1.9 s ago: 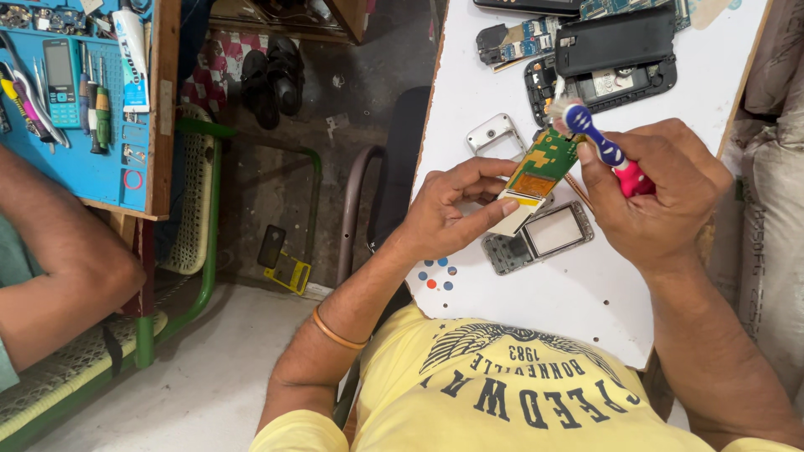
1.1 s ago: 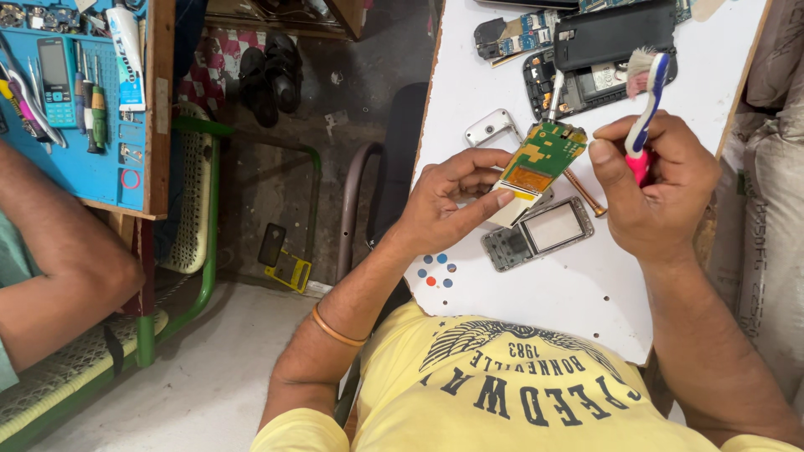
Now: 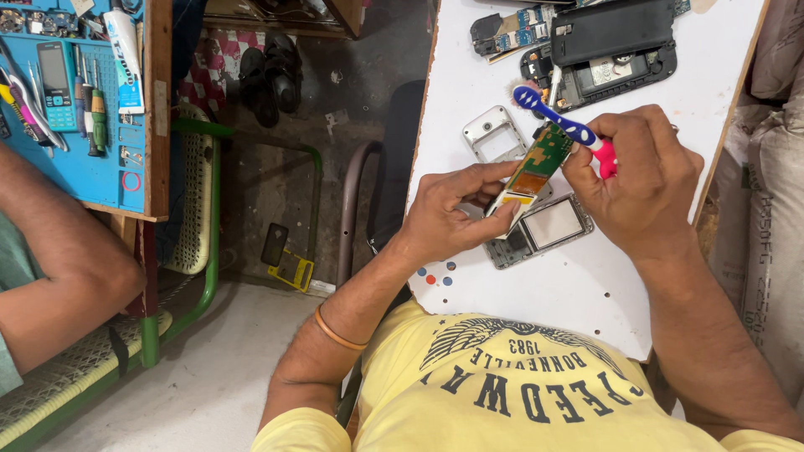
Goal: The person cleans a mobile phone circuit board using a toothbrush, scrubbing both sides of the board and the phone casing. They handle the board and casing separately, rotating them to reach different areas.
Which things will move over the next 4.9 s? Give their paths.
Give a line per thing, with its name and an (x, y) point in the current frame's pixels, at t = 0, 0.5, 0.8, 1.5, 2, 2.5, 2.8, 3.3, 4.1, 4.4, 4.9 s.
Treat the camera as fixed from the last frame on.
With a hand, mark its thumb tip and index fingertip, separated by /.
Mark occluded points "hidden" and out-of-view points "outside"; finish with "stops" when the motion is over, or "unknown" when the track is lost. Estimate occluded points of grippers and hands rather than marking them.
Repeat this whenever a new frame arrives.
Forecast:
green phone circuit board: (533, 176) (520, 167) (520, 167) (524, 174) (529, 178) (521, 171) (502, 145) (510, 155) (513, 158) (517, 159) (510, 151)
blue and pink toothbrush: (572, 129) (572, 157) (636, 113) (621, 111) (622, 101) (617, 103) (616, 108) (602, 147) (630, 148) (601, 149) (628, 151)
left hand: (514, 210)/(516, 163) (503, 194)/(502, 153) (498, 194)/(501, 151) (502, 198)/(507, 158) (507, 205)/(513, 163) (497, 192)/(504, 150) (484, 168)/(484, 128) (492, 173)/(492, 136) (493, 176)/(496, 139) (497, 181)/(500, 142) (491, 172)/(492, 132)
right hand: (578, 137)/(601, 128) (574, 156)/(589, 152) (608, 141)/(611, 146) (594, 146)/(596, 142) (585, 143)/(604, 120) (589, 138)/(598, 121) (609, 137)/(622, 100) (601, 158)/(606, 124) (624, 166)/(633, 138) (600, 162)/(606, 135) (622, 169)/(631, 140)

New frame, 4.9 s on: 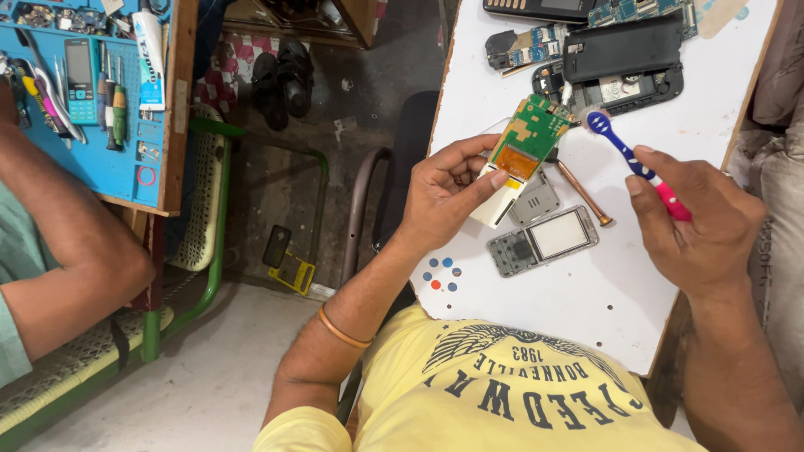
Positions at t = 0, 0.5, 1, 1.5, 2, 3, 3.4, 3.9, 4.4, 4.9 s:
green phone circuit board: (520, 159) (525, 162) (527, 169) (531, 170) (530, 173) (524, 171) (532, 161) (536, 174) (565, 157) (558, 168)
blue and pink toothbrush: (636, 163) (564, 178) (601, 169) (624, 173) (622, 167) (623, 181) (662, 135) (568, 190) (604, 178) (596, 179)
left hand: (501, 179)/(503, 140) (509, 185)/(510, 143) (510, 190)/(514, 153) (510, 190)/(516, 153) (509, 193)/(516, 155) (504, 188)/(509, 149) (511, 189)/(510, 154) (532, 173)/(527, 151) outside outside
right hand: (629, 180)/(639, 152) (571, 193)/(569, 171) (596, 191)/(605, 160) (635, 195)/(630, 165) (622, 187)/(630, 156) (633, 193)/(634, 178) (652, 175)/(675, 148) (549, 197)/(545, 197) (579, 183)/(570, 188) (574, 188)/(570, 194)

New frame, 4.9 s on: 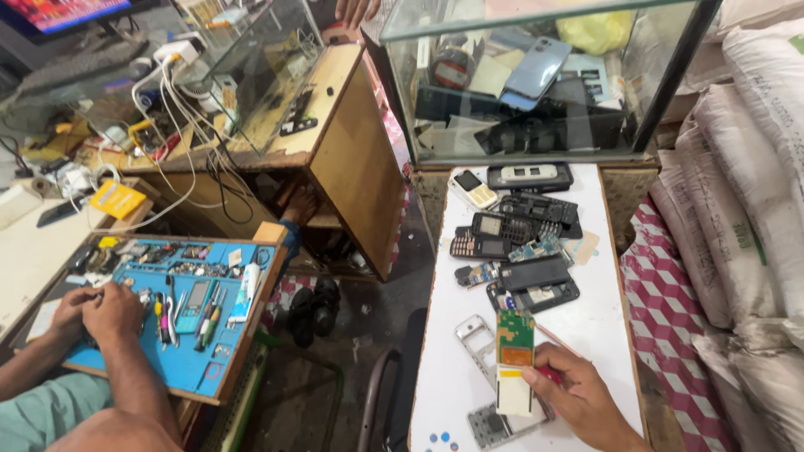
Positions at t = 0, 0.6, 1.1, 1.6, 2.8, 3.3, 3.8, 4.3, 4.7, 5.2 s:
green phone circuit board: (515, 360) (560, 341) (561, 342) (563, 333) (491, 337) (480, 335) (486, 341) stops
blue and pink toothbrush: (543, 368) (577, 382) (579, 385) (584, 379) (548, 344) (540, 361) (525, 366) (532, 358) (541, 352) (535, 363)
left hand: (67, 272)/(78, 270) (68, 266)/(71, 265) (68, 273)/(72, 268) (76, 275)/(77, 268) (486, 344)/(491, 331) (474, 343)/(480, 329) (479, 349)/(486, 336) stops
right hand: (529, 375)/(529, 381) (569, 358)/(561, 355) (574, 366)/(564, 363) (576, 356)/(567, 355) (544, 368)/(540, 358) (540, 374)/(547, 354) (531, 376)/(528, 357) (535, 368)/(536, 350) (543, 361)/(546, 344) (542, 372)/(542, 350)

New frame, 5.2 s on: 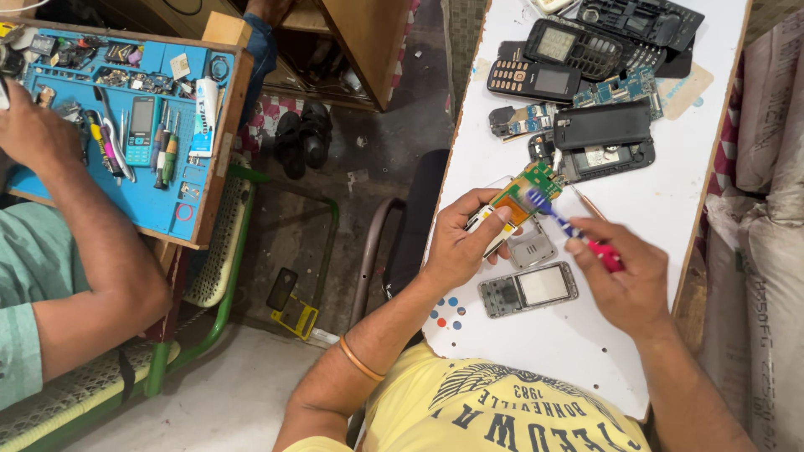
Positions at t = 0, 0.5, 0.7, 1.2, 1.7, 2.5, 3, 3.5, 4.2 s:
green phone circuit board: (514, 207) (509, 204) (509, 202) (489, 185) (494, 229) (503, 208) (478, 211) (481, 212) (489, 211)
blue and pink toothbrush: (569, 230) (665, 206) (628, 203) (587, 225) (584, 223) (584, 256) (571, 192) (615, 154) (587, 170)
copper screwdriver: (594, 208) (594, 208) (603, 219) (573, 249) (584, 236) (581, 263) (559, 254) stops
grey phone front casing with screen window: (528, 290) (528, 290) (528, 290) (528, 290) (555, 277) (533, 287) stops
metal tweezers: (555, 169) (555, 169) (555, 169) (555, 169) (555, 169) (555, 169) (574, 170) (579, 168) (563, 179)
left hand: (504, 214)/(513, 200) (500, 208)/(509, 198) (499, 205)/(509, 196) (481, 195)/(490, 184) (485, 231)/(496, 221) (493, 213)/(504, 204) (469, 214)/(480, 206) (471, 217)/(481, 208) (479, 214)/(490, 205)
right hand: (576, 241)/(582, 216) (635, 224)/(663, 202) (606, 225)/(647, 195) (571, 249)/(595, 209) (586, 244)/(593, 213) (581, 272)/(592, 242) (569, 209)/(589, 193) (623, 171)/(632, 158) (593, 183)/(604, 163)

